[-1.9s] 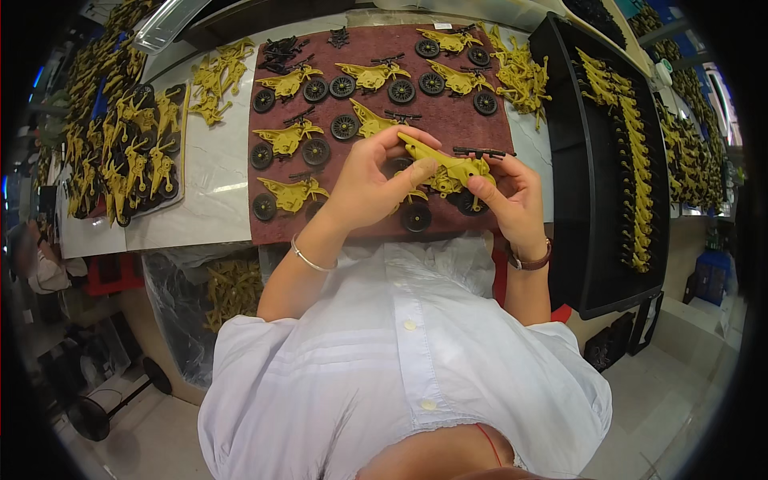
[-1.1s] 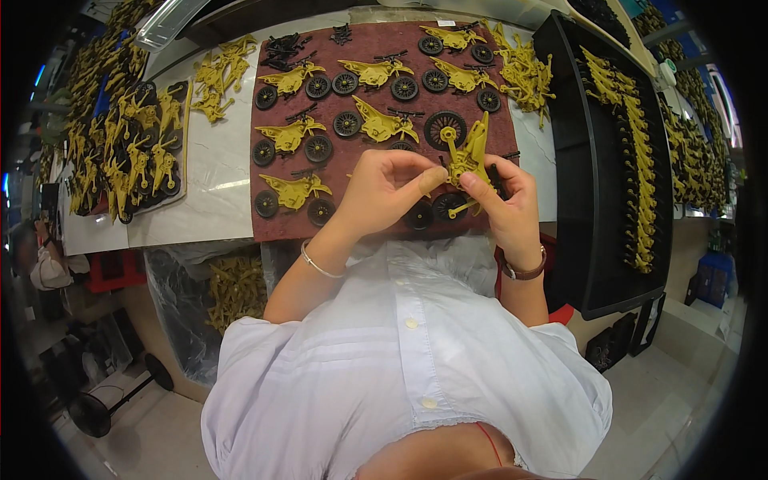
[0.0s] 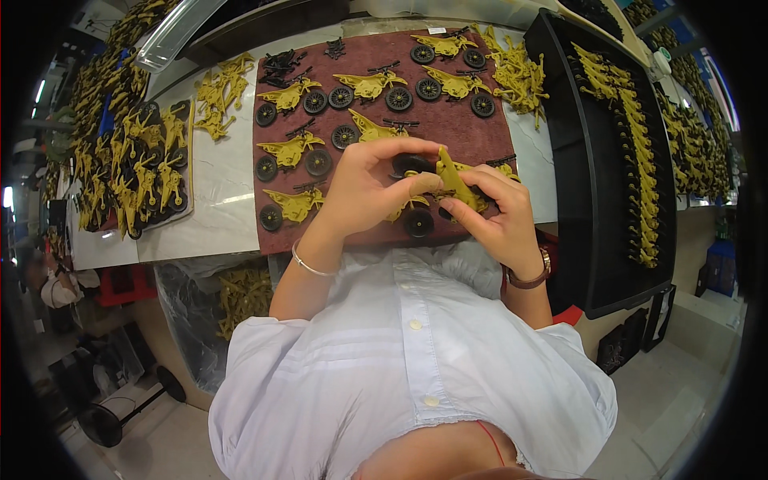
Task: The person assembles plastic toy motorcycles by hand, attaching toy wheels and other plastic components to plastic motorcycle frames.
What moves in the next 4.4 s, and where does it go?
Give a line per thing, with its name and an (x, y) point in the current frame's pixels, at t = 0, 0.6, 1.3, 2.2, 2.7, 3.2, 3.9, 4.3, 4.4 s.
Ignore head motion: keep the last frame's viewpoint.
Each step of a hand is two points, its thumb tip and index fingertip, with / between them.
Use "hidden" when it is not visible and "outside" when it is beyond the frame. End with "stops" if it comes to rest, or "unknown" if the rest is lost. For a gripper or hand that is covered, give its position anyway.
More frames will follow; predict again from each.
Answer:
yellow toy motorcycle with black wheels: (454, 182) (454, 176) (464, 184) (470, 111) (476, 135) stops
yellow toy motorcycle with black wheels: (455, 85) (455, 85) (455, 85) (455, 85) (455, 85) (463, 89) (453, 113) (453, 128) (453, 132)
yellow plastic motorcycle body shell: hidden hidden hidden hidden (523, 94) (492, 132) (462, 97) (449, 117) (451, 121)
left hand: (436, 186)/(441, 149) (436, 196)/(438, 153) (450, 202)/(459, 169) (475, 124)/(465, 88) (447, 83)/(444, 65) (453, 82)/(443, 73) (414, 81)/(433, 88) (407, 96)/(439, 103) (428, 112)/(444, 113)
right hand: (449, 207)/(452, 182) (475, 194)/(488, 152) (484, 200)/(489, 176) (513, 101)/(530, 83) (539, 112)/(542, 104) (508, 149)/(521, 139) (497, 126)/(507, 105) (483, 144)/(489, 121) (482, 148)/(489, 124)

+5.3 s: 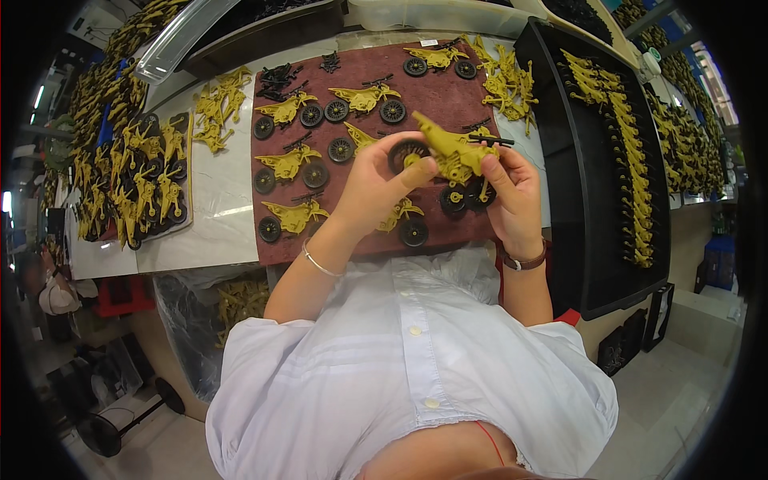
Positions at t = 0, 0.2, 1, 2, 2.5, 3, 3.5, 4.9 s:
yellow toy motorcycle with black wheels: (454, 156) (457, 150) (454, 171) (453, 162) (456, 89) (449, 89) stops
yellow toy motorcycle with black wheels: (438, 58) (438, 58) (438, 58) (438, 58) (438, 58) (440, 60) (445, 56) (430, 139)
yellow plastic motorcycle body shell: (451, 144) (462, 138) (459, 162) (454, 157) (455, 84) (448, 84) stops
yellow plastic motorcycle body shell: hidden hidden hidden hidden (509, 97) (480, 134) (471, 127) (425, 127)
left hand: (436, 169)/(437, 152) (439, 183)/(438, 171) (434, 190)/(430, 155) (433, 178)/(436, 150) (456, 88)/(449, 68) (412, 59)/(399, 53) (429, 40)/(424, 44) (368, 108)/(415, 111)
right hand: (478, 164)/(472, 149) (483, 167)/(477, 145) (448, 204)/(450, 172) (471, 167)/(477, 129) (520, 101)/(531, 105) (493, 165)/(499, 157) (488, 140)/(500, 135) (458, 144)/(463, 123)

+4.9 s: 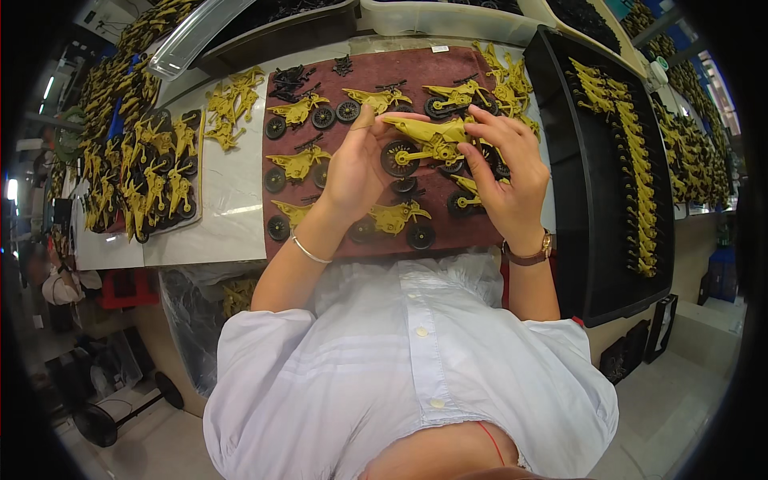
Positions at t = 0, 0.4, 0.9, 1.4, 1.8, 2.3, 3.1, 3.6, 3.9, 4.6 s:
yellow toy motorcycle with black wheels: (439, 144) (453, 158) (458, 156) (452, 163) (446, 163) (449, 165) (448, 167) (449, 168) (438, 179) (437, 188)
yellow plastic motorcycle body shell: (434, 132) (451, 147) (458, 144) (459, 151) (454, 153) (456, 154) (459, 155) (460, 158) (442, 172) (436, 185)
left hand: (379, 112)/(425, 116) (433, 156)/(436, 137) (434, 172)/(437, 149) (426, 184)/(426, 179) (418, 184)/(421, 181) (421, 194)/(424, 189) (424, 193)/(420, 184) (436, 198)/(427, 172) (431, 192)/(426, 160) (417, 204)/(412, 162)
right hand: (467, 150)/(472, 130) (473, 167)/(507, 119) (473, 170)/(471, 144) (448, 185)/(448, 161) (443, 189)/(442, 171) (447, 191)/(443, 175) (441, 192)/(447, 166) (439, 204)/(442, 179) (438, 202)/(442, 177) (455, 202)/(463, 166)

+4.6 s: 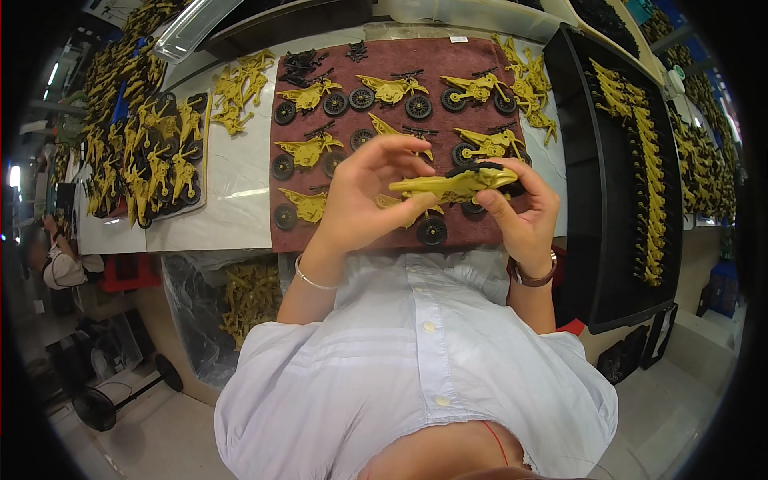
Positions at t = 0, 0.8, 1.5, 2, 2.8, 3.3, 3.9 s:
yellow toy motorcycle with black wheels: (458, 186) (433, 138) (465, 49) stops
yellow toy motorcycle with black wheels: (390, 90) (390, 90) (390, 90) (394, 91) (406, 78) (431, 177) (443, 192)
yellow plastic motorcycle body shell: (456, 182) (428, 130) (465, 44) stops
yellow plastic motorcycle body shell: hidden hidden (531, 92) (530, 93) (532, 86) (426, 161) (442, 181)
left hand: (433, 200)/(431, 156) (432, 156)/(432, 123) (440, 47)/(432, 30) (366, 88)/(365, 77) (369, 65)/(384, 63) (381, 137)/(420, 144) (419, 191)/(424, 167)
right hand: (472, 200)/(482, 163) (486, 155)/(490, 117) (531, 96)/(540, 103) (538, 97)/(548, 101) (539, 105)/(545, 94) (475, 180)/(462, 158) (476, 186)/(483, 156)

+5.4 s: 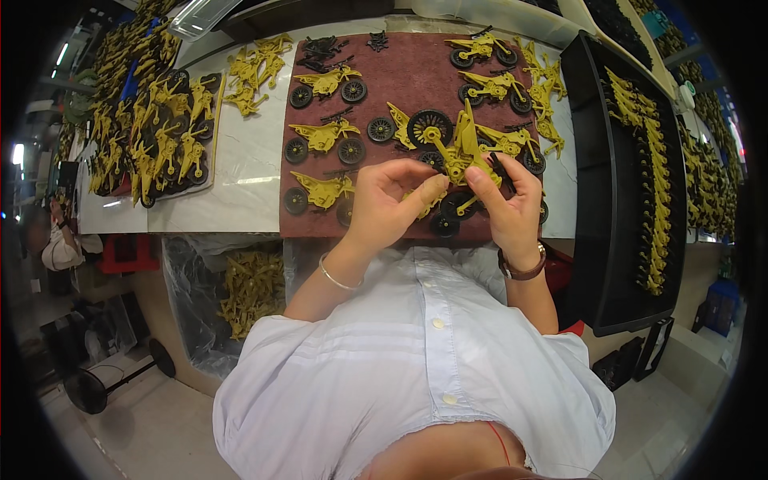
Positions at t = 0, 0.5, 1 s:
right hand: (470, 175)/(469, 162) (470, 191)/(466, 173) (463, 197)/(462, 176)

